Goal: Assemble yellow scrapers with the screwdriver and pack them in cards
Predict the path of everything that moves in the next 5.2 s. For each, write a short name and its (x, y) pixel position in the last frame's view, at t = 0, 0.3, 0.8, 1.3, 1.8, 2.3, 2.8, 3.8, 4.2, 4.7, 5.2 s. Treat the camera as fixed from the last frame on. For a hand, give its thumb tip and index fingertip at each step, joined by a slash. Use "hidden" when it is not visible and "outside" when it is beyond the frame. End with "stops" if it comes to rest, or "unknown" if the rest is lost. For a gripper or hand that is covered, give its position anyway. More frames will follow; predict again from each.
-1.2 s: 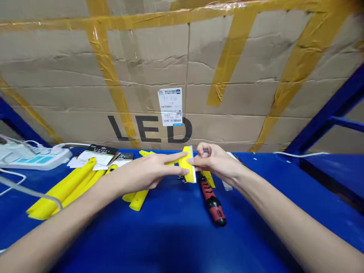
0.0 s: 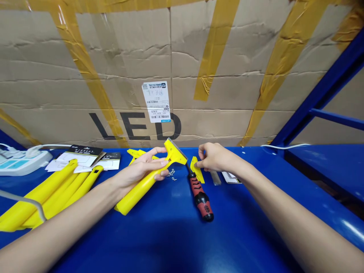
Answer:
yellow scraper: (151, 177) (140, 170) (133, 177) (133, 180) (133, 181) (132, 181) (131, 182) (129, 176) (128, 178) (129, 179) (132, 179)
left hand: (169, 162)/(167, 151) (159, 154)/(158, 143) (150, 161)/(149, 149) (152, 164)/(152, 152) (153, 165)/(153, 154) (154, 165)/(152, 155) (154, 167)/(152, 157) (147, 160)/(147, 148) (147, 162)/(146, 151) (148, 162)/(147, 151) (151, 163)/(150, 152)
right hand: (199, 166)/(201, 161) (183, 174)/(184, 170) (178, 178)/(172, 176) (173, 161)/(169, 161) (169, 164)/(169, 162) (171, 164)/(168, 167) (168, 168)/(169, 168) (178, 163)/(178, 160) (179, 172)/(175, 172) (179, 175)/(176, 175) (175, 166)/(178, 169)

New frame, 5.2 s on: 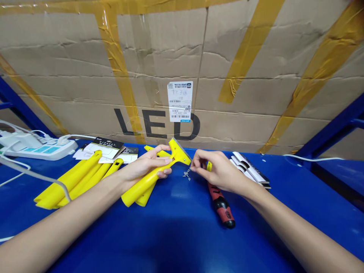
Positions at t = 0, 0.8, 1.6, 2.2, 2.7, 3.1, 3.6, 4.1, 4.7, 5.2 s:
yellow scraper: (155, 174) (163, 184) (161, 182) (155, 173) (160, 182) (156, 184) (157, 185) (161, 196) (166, 200) (164, 200)
red and black screwdriver: (217, 196) (217, 196) (217, 196) (231, 177) (255, 163) (249, 173) (248, 175) (239, 173) (244, 171) (237, 173)
left hand: (174, 160)/(172, 149) (184, 174)/(181, 163) (183, 169)/(178, 159) (174, 157)/(169, 146) (178, 164)/(173, 152) (177, 166)/(172, 155) (178, 167)/(173, 156) (188, 172)/(174, 159) (193, 173)/(174, 161) (189, 172)/(172, 160)
right hand: (196, 166)/(200, 169) (189, 161)/(192, 151) (197, 151)/(196, 152) (218, 165)/(221, 163) (252, 164)/(249, 156) (248, 176)/(245, 167) (244, 174)/(242, 169) (247, 172)/(244, 159) (257, 157)/(257, 164) (249, 164)/(244, 164)

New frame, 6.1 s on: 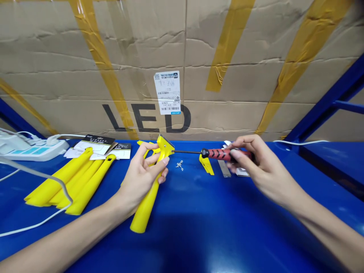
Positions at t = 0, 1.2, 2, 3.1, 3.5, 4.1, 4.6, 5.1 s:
yellow scraper: (153, 185) (153, 188) (151, 189) (152, 187) (153, 191) (153, 191) (154, 195) (153, 191)
red and black screwdriver: (219, 154) (221, 154) (220, 157) (221, 157) (222, 158) (230, 154) stops
left hand: (174, 159)/(159, 151) (177, 159)/(160, 152) (175, 159)/(158, 152) (176, 160)/(158, 152) (177, 162)/(160, 154) (177, 161)/(161, 154) (178, 164)/(167, 158) (178, 162)/(164, 154)
right hand: (233, 150)/(233, 148) (239, 143)/(238, 150) (236, 143)/(232, 153) (230, 161)/(230, 155) (228, 151)/(228, 153) (235, 147)/(238, 151) (241, 151)/(243, 151) (234, 161)/(241, 159)

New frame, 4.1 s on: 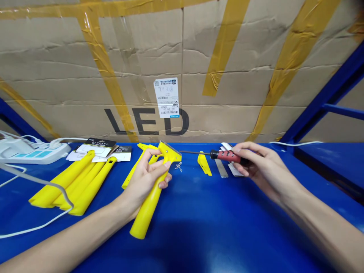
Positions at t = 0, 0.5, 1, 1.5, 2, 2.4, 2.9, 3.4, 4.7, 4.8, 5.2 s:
red and black screwdriver: (226, 155) (226, 156) (225, 156) (222, 156) (221, 153) (222, 154) (218, 154) (223, 155) (215, 156) (218, 154) (220, 155)
right hand: (231, 149)/(234, 152) (236, 152)/(238, 152) (230, 162)/(236, 160) (234, 155)/(229, 145) (234, 150)/(236, 146) (239, 142)/(239, 148) (233, 151)/(230, 140) (241, 142)/(238, 148) (230, 157)/(229, 150) (233, 147)/(231, 152) (238, 142)/(237, 151)

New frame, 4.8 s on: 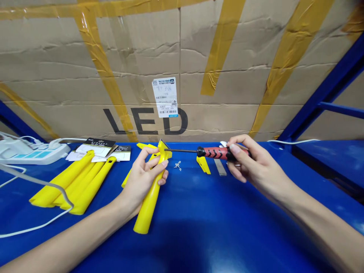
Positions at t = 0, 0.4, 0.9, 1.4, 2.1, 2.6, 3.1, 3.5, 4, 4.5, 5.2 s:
yellow scraper: (153, 187) (155, 190) (154, 189) (152, 187) (153, 190) (151, 183) (155, 175) (166, 170) (189, 170) (192, 175) (172, 145)
red and black screwdriver: (215, 152) (217, 153) (217, 156) (215, 156) (219, 159) (222, 156) (201, 168) (203, 182) stops
black and white packaging card: hidden hidden hidden hidden hidden hidden (237, 152) (237, 152) (237, 152) (240, 151) (224, 152)
left hand: (174, 161)/(158, 153) (177, 163)/(160, 155) (176, 163)/(160, 156) (174, 161)/(158, 153) (175, 162)/(161, 156) (171, 154)/(160, 142) (171, 150)/(163, 136) (185, 147)/(184, 136) (214, 151)/(213, 137) (220, 152)/(218, 155) (174, 133)/(171, 131)
right hand: (230, 145)/(228, 150) (234, 141)/(234, 149) (228, 145)/(229, 150) (223, 157)/(224, 154) (216, 169)/(220, 156) (225, 147)/(219, 152) (199, 182)/(194, 175) (222, 159)/(210, 156) (251, 147)/(244, 145) (245, 153)/(235, 150) (231, 151)/(236, 164)

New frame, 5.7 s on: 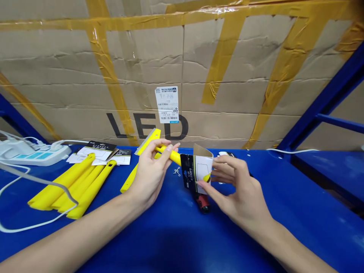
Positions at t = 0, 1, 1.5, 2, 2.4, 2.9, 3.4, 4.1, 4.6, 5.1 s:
yellow scraper: (172, 155) (217, 169) (198, 169) (183, 174) (180, 173) (187, 181) (187, 180) (161, 165) (107, 170) (103, 189)
black and white packaging card: (196, 170) (207, 167) (183, 150) (175, 156) (171, 157) (175, 160) (175, 157) (182, 135) (133, 145) (117, 158)
left hand: (176, 145)/(170, 143) (185, 148)/(179, 140) (170, 140)/(177, 138) (167, 143)/(165, 149) (166, 141)/(162, 149) (171, 154)/(166, 158) (174, 154)/(172, 147) (175, 160)/(177, 158) (119, 156)/(118, 147) (113, 168)/(117, 172)
right hand: (201, 182)/(212, 159) (207, 171)/(204, 158) (174, 145)/(176, 137) (176, 144)/(180, 144) (184, 150)/(190, 149) (188, 148)/(194, 152) (183, 143)/(193, 140) (187, 131)/(198, 131) (141, 142)/(140, 137) (129, 155)/(127, 149)

